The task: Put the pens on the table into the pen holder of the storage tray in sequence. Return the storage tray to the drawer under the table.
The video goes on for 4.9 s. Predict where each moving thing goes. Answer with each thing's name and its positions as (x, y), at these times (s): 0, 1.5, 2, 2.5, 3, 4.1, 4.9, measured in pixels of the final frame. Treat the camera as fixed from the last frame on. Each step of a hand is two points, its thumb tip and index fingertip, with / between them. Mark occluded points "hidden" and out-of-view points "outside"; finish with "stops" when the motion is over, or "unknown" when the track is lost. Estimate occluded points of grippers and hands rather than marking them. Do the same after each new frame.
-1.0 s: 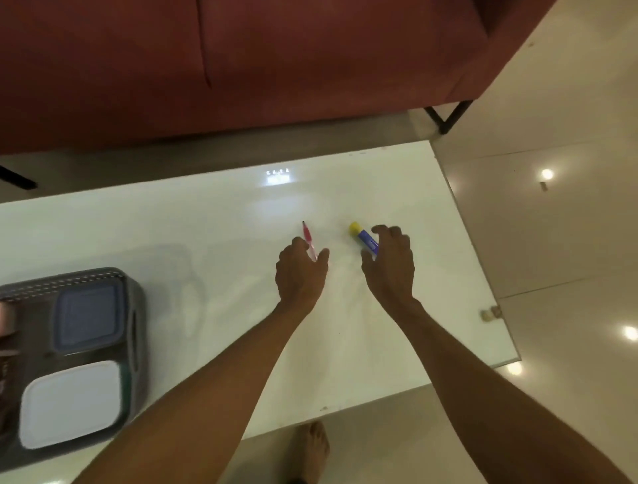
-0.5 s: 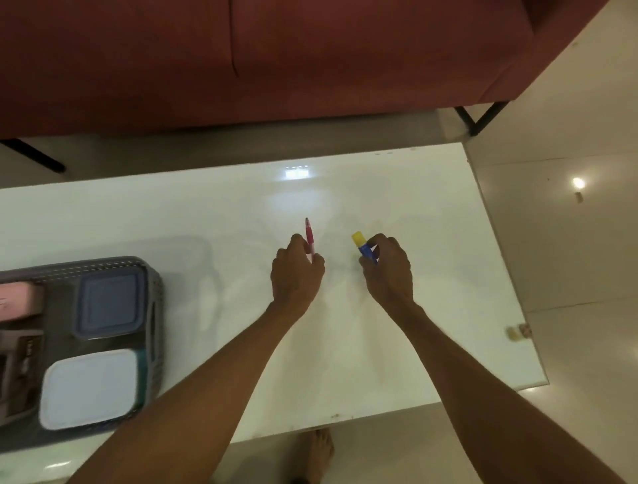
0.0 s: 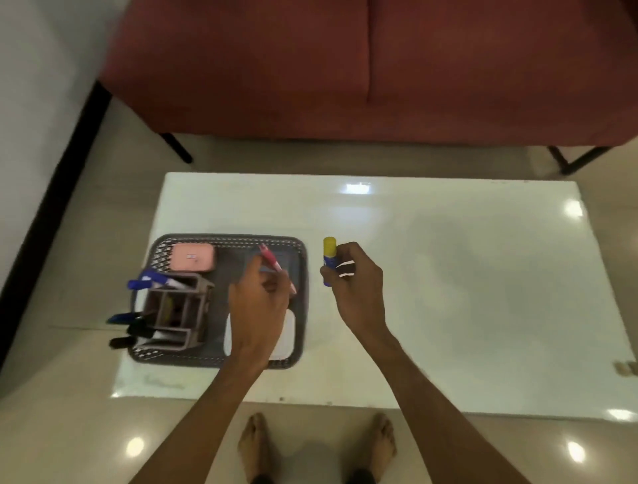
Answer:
red and white pen: (277, 267) (133, 309) (138, 313) (161, 309) (127, 368) (190, 459) (224, 375)
blue glue stick with yellow cap: (330, 261) (152, 318) (152, 318) (173, 315) (141, 370) (200, 471) (232, 374)
gray perforated storage tray: (219, 301) (219, 301) (219, 301) (215, 303) (193, 357) (228, 448) (250, 374)
left hand: (284, 270)/(282, 270) (122, 311)/(116, 305) (60, 305)/(73, 292) (112, 290)/(146, 294) (58, 351)/(107, 346) (147, 452)/(172, 446) (178, 416)/(196, 408)
right hand: (326, 269)/(330, 262) (187, 307)/(190, 295) (277, 296)/(285, 285) (286, 289)/(272, 290) (279, 352)/(261, 342) (292, 455)/(282, 446) (306, 412)/(300, 405)

